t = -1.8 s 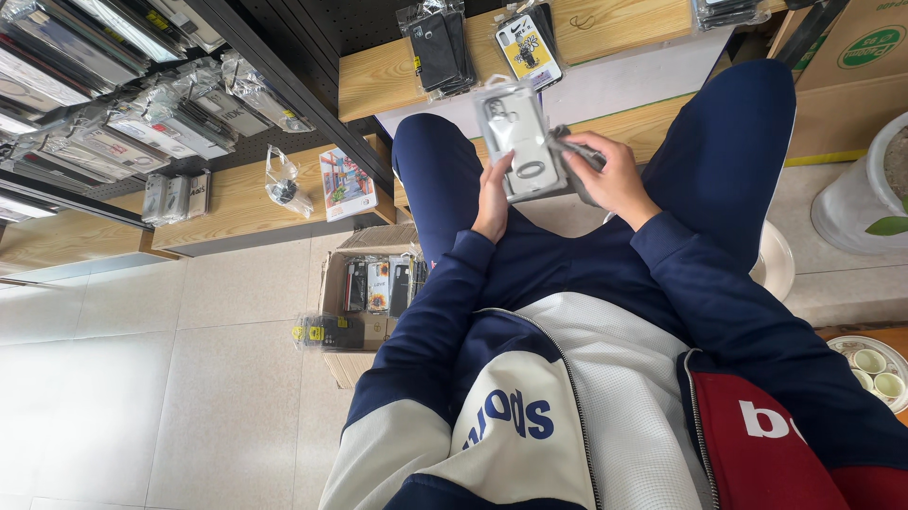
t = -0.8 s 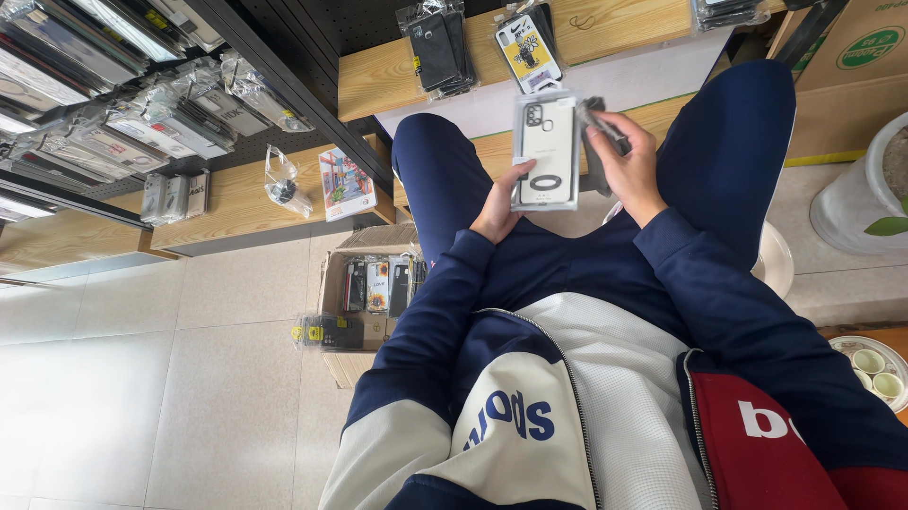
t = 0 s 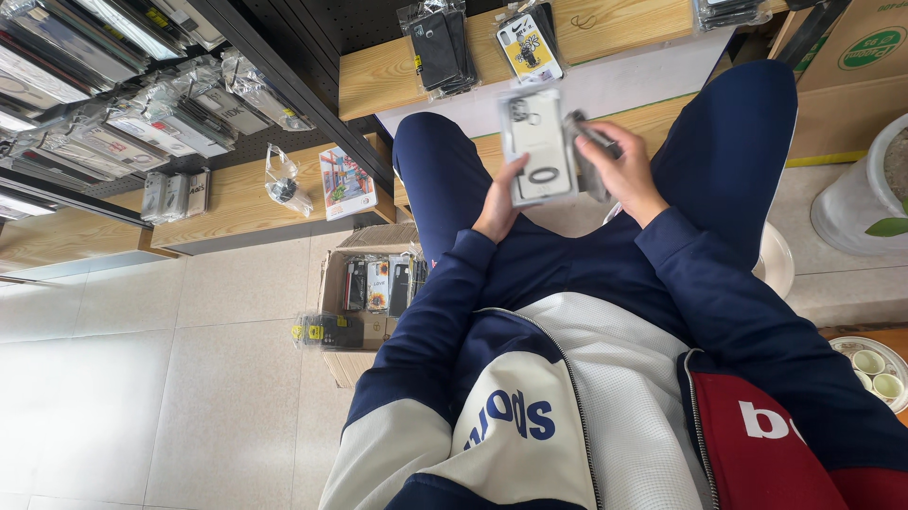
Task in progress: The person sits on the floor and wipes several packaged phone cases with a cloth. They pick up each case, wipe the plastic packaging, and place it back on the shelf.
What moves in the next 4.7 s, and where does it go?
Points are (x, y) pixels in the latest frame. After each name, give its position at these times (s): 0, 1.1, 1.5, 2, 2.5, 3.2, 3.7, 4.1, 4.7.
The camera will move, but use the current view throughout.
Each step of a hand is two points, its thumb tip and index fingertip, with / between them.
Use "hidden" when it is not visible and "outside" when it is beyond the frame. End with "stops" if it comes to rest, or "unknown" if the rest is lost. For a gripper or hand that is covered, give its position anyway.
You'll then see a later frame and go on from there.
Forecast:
clear phone case in white package: (539, 144) (520, 142) (547, 155) (543, 153) (555, 169) (538, 140) (521, 133) (533, 134) (533, 135)
gray cleaning cloth: (587, 152) (581, 170) (580, 167) (580, 162) (587, 138) (582, 150) (572, 157) (572, 158) (560, 171)
left hand: (532, 152)/(532, 149) (515, 139)/(530, 137) (530, 153)/(555, 165) (545, 159)/(542, 145) (575, 170)/(564, 139) (539, 158)/(502, 137) (521, 149)/(491, 133) (529, 150)/(530, 148) (521, 149)/(515, 140)
right hand: (578, 136)/(579, 122) (562, 161)/(556, 149) (560, 159)/(554, 147) (566, 151)/(559, 138) (578, 140)/(569, 127) (570, 147)/(562, 132) (562, 164)/(551, 154) (569, 167)/(552, 159) (553, 183)/(537, 173)

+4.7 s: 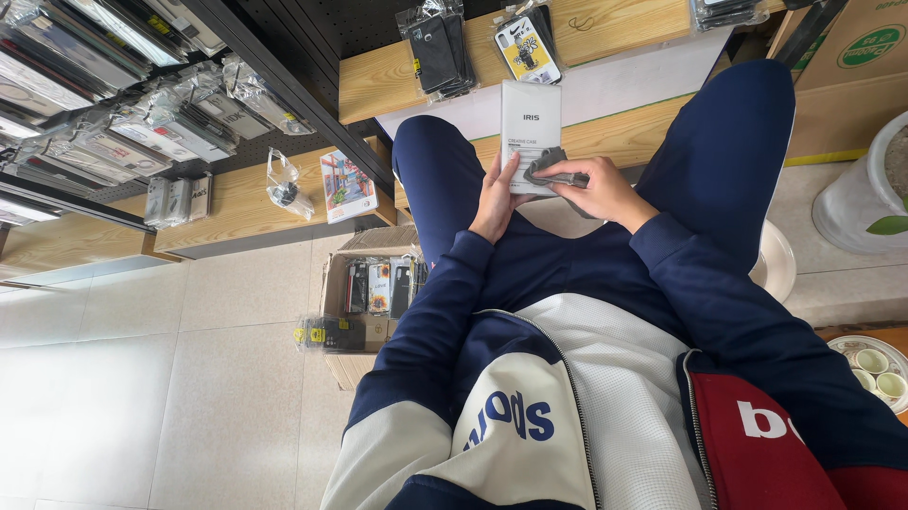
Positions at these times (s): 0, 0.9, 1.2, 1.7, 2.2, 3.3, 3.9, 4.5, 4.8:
clear phone case in white package: (531, 137) (569, 161) (558, 145) (563, 169) (565, 171) (523, 136) (529, 137) (548, 145) (534, 139)
gray cleaning cloth: (558, 173) (596, 124) (570, 157) (595, 128) (597, 126) (559, 183) (576, 161) (594, 150) (581, 159)
left hand: (519, 152)/(513, 143) (551, 168)/(551, 154) (540, 154)/(538, 147) (537, 160)/(568, 180) (537, 161)/(573, 186) (492, 144)/(538, 148) (491, 145)/(532, 147) (507, 149)/(544, 153) (493, 146)/(531, 147)
right hand: (551, 186)/(535, 175) (588, 141)/(577, 125) (559, 168)/(545, 154) (584, 140)/(576, 125) (586, 138)/(579, 123) (547, 188)/(534, 177) (565, 160)/(556, 147) (581, 141)/(577, 127) (565, 150)/(561, 136)

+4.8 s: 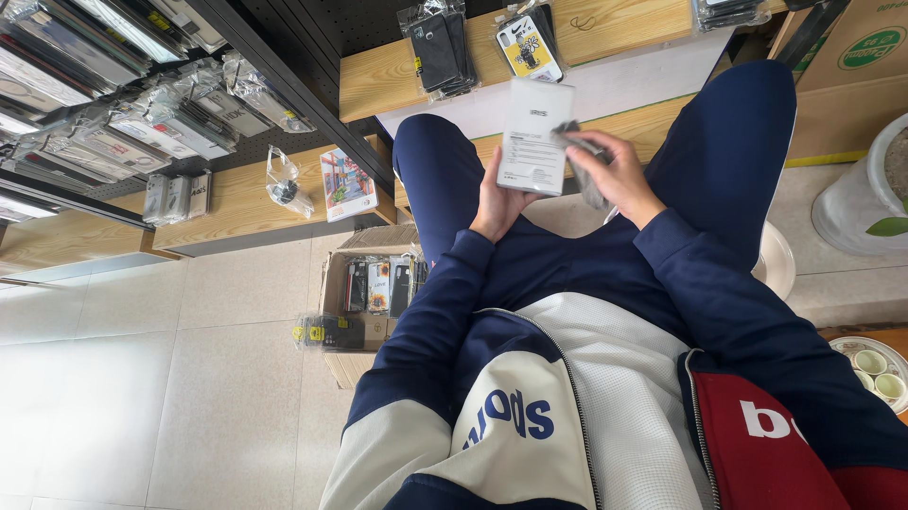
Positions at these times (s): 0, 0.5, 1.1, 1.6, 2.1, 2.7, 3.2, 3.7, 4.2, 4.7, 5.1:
clear phone case in white package: (536, 137) (556, 148) (569, 152) (552, 147) (554, 154) (547, 148) (571, 158) (567, 149) (540, 137) (533, 135) (555, 148)
gray cleaning cloth: (583, 157) (600, 154) (615, 141) (589, 159) (583, 162) (586, 159) (617, 137) (618, 137) (588, 156) (582, 167) (593, 160)
left hand: (495, 144)/(532, 145) (522, 150)/(534, 155) (538, 159)/(539, 150) (561, 156)/(530, 139) (577, 199)/(539, 142) (581, 183)/(524, 135) (572, 183)/(559, 141) (558, 171)/(544, 132) (538, 153)/(519, 137) (531, 151)/(517, 143) (555, 168)/(540, 160)
right hand: (567, 149)/(564, 135) (585, 133)/(583, 119) (609, 115)/(609, 103) (572, 147)/(568, 131) (564, 152)/(560, 136) (566, 149)/(564, 133) (610, 122)/(608, 107) (614, 122)/(612, 106) (568, 139)/(567, 124) (564, 152)/(559, 137) (574, 138)/(568, 123)

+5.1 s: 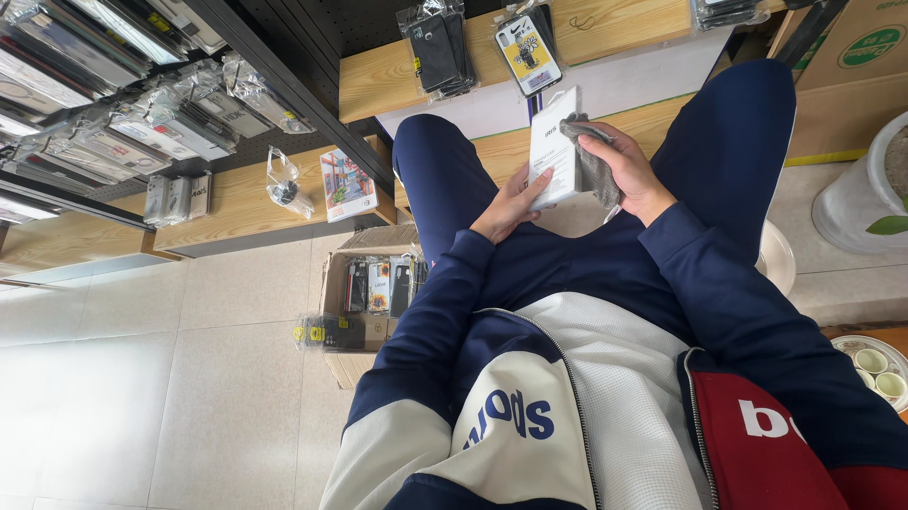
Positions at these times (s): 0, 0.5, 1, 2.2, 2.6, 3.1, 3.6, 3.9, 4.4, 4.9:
clear phone case in white package: (555, 149) (550, 156) (545, 156) (547, 163) (549, 168) (542, 155) (555, 160) (525, 146) (546, 155) (522, 144)
gray cleaning cloth: (593, 160) (581, 173) (578, 169) (576, 169) (574, 163) (573, 168) (607, 142) (580, 179) (590, 159) (551, 182)
left hand: (554, 169)/(540, 160) (568, 177)/(540, 152) (560, 169)/(532, 151) (551, 168)/(556, 166) (546, 162)/(570, 176) (530, 166)/(550, 163) (531, 180)/(553, 169) (510, 171)/(526, 154) (524, 176)/(541, 165) (540, 161)/(524, 154)
right hand: (574, 138)/(568, 123) (560, 157)/(553, 144) (557, 157)/(552, 142) (554, 156)/(549, 143) (560, 151)/(558, 133) (556, 170)/(546, 158) (598, 120)/(598, 107) (551, 164)/(546, 151) (570, 142)/(574, 133) (541, 203)/(552, 173)

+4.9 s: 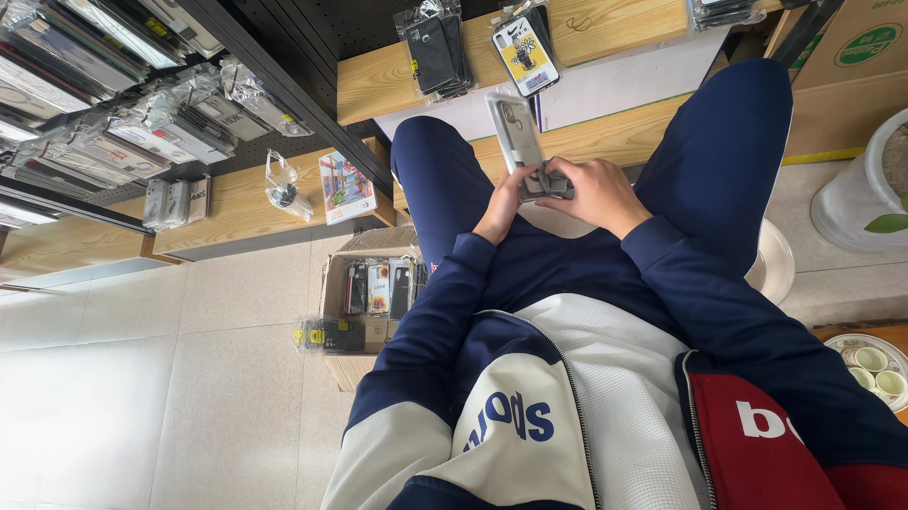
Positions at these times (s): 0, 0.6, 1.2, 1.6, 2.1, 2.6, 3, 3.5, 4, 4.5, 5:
clear phone case in white package: (519, 144) (543, 113) (513, 57) (519, 40) (525, 38) stops
gray cleaning cloth: (549, 183) (575, 170) (568, 185) stops
black phone case in plastic sleeve: (430, 52) (430, 52) (430, 52) (430, 52) (430, 52) (430, 52) (435, 46) (447, 43) stops
left hand: (538, 162)/(522, 154) (532, 149)/(515, 122) (515, 89)/(497, 63) (529, 78)/(495, 48) (542, 76)/(534, 63) (474, 76)/(468, 69) (437, 79)/(435, 71) (446, 72)/(448, 78) (442, 75)/(448, 75) (434, 70)/(441, 71) (432, 64)/(440, 67)
right hand: (539, 203)/(550, 173) (548, 163)/(567, 174) (549, 180)/(547, 184) (556, 180)/(551, 188) stops

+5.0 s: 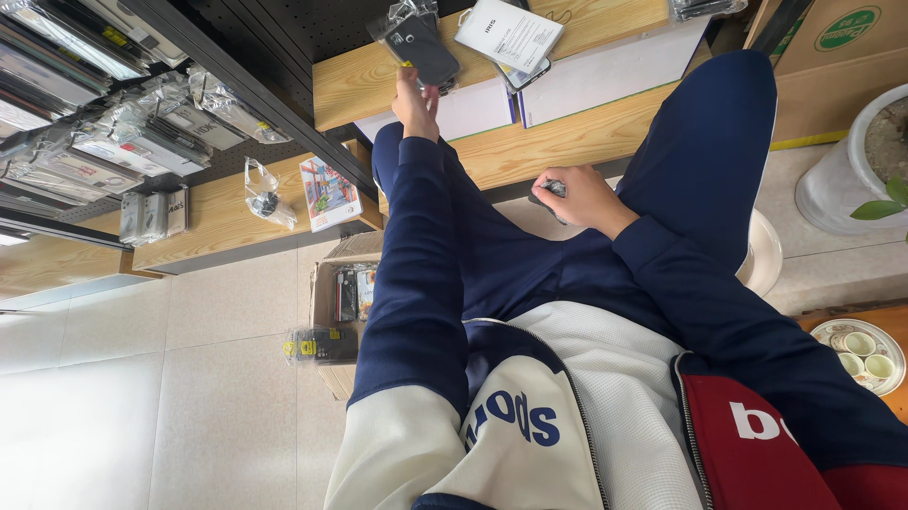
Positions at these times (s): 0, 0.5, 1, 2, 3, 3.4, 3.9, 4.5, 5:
gray cleaning cloth: (555, 190) (553, 190) (553, 188) (559, 165) (579, 144) (541, 170) (540, 181) (559, 161) (568, 147)
black phone case in plastic sleeve: (421, 50) (424, 51) (430, 59) (521, 155) (538, 168) (508, 155) (498, 158) (532, 170) (534, 167)
left hand: (408, 69)/(417, 71) (419, 79)/(426, 80) (437, 78)/(433, 77) (526, 176)/(530, 171) (518, 150)/(558, 184) (489, 145)/(526, 162) (483, 144)/(519, 166) (508, 144)/(548, 180) (515, 149)/(543, 161)
right hand: (537, 189)/(536, 196) (537, 188)/(536, 196) (539, 202)/(547, 177) (543, 161)/(550, 146) (571, 151)/(557, 138) (539, 177)/(526, 168) (530, 190)/(522, 181) (549, 165)/(541, 155) (568, 157)/(551, 142)

